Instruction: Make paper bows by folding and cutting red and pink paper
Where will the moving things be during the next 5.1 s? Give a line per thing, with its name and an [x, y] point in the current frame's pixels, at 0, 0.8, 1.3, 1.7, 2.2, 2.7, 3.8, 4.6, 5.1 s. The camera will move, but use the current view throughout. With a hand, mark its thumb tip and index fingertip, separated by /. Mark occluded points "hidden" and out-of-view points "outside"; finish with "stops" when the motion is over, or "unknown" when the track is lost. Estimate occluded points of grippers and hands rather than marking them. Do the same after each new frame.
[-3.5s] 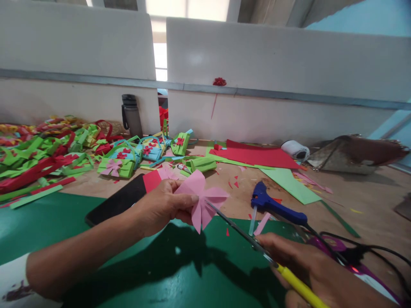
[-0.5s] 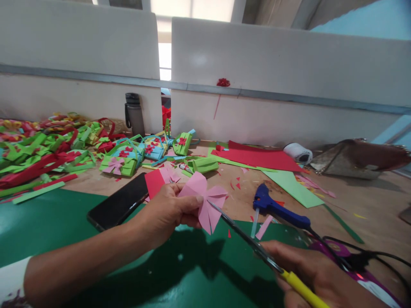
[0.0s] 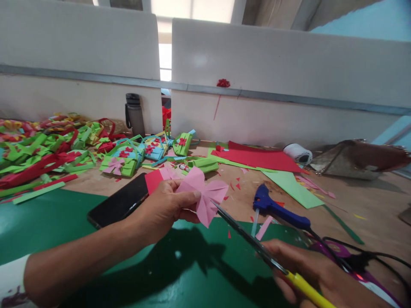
pink paper bow cutout: [204, 194] [214, 204] [218, 216] [219, 225] [217, 226] [214, 216] [212, 238] [190, 198] [182, 175]
yellow and red handled scissors: [277, 265] [227, 247] [237, 266] [237, 266] [237, 266] [237, 266] [237, 266] [223, 240] [260, 225]
left hand: [207, 196]/[205, 197] [218, 207]/[211, 215] [220, 217]/[216, 222] [225, 230]/[222, 233] [223, 232]/[216, 235] [218, 217]/[212, 219] [218, 249]/[218, 249] [193, 202]/[188, 202] [184, 179]/[180, 176]
right hand: [275, 292]/[260, 273] [235, 256]/[227, 236] [233, 233]/[235, 245] [233, 234]/[241, 251] [234, 237]/[236, 253] [251, 206]/[241, 201] [227, 226]/[235, 243] [234, 253]/[218, 221] [280, 241]/[239, 219]

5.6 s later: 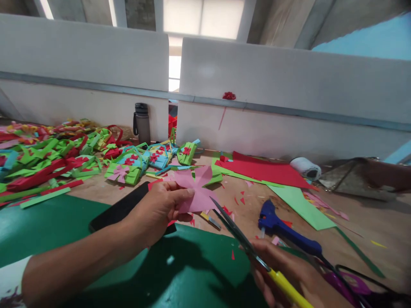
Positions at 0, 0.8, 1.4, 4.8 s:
pink paper bow cutout: [196, 188] [200, 194] [201, 196] [196, 215]
left hand: [196, 192]/[195, 190] [206, 197]/[205, 195] [205, 200]/[206, 198] [198, 208]/[188, 209]
right hand: [258, 287]/[238, 254] [260, 291]/[237, 256] [251, 272]/[236, 256] unknown

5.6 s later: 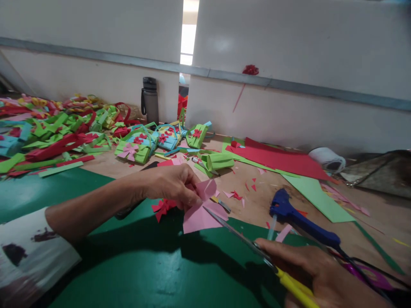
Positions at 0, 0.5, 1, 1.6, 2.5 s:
pink paper bow cutout: [203, 208] [209, 193] [216, 173] [214, 172] [218, 176]
yellow and red handled scissors: [273, 267] [276, 259] [278, 255] [281, 250] [277, 253]
left hand: [204, 207]/[206, 209] [207, 193]/[205, 197] [221, 177]/[211, 178] [217, 178]/[216, 180] [225, 179]/[227, 186]
right hand: [283, 303]/[241, 256] outside/[255, 239] unknown

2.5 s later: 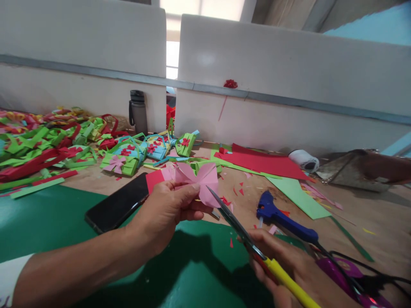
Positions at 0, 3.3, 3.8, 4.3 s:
pink paper bow cutout: [201, 184] [203, 190] stops
left hand: [208, 186]/[209, 193] [206, 192]/[207, 200] stops

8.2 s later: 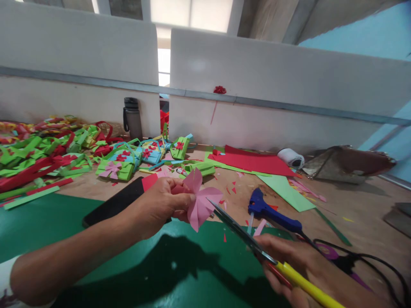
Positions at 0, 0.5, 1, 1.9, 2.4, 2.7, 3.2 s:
yellow and red handled scissors: [270, 258] [266, 258] [263, 255] hidden hidden [263, 252] [266, 255]
right hand: [255, 273]/[245, 263] [261, 282]/[250, 271] [254, 280]/[244, 269] unknown

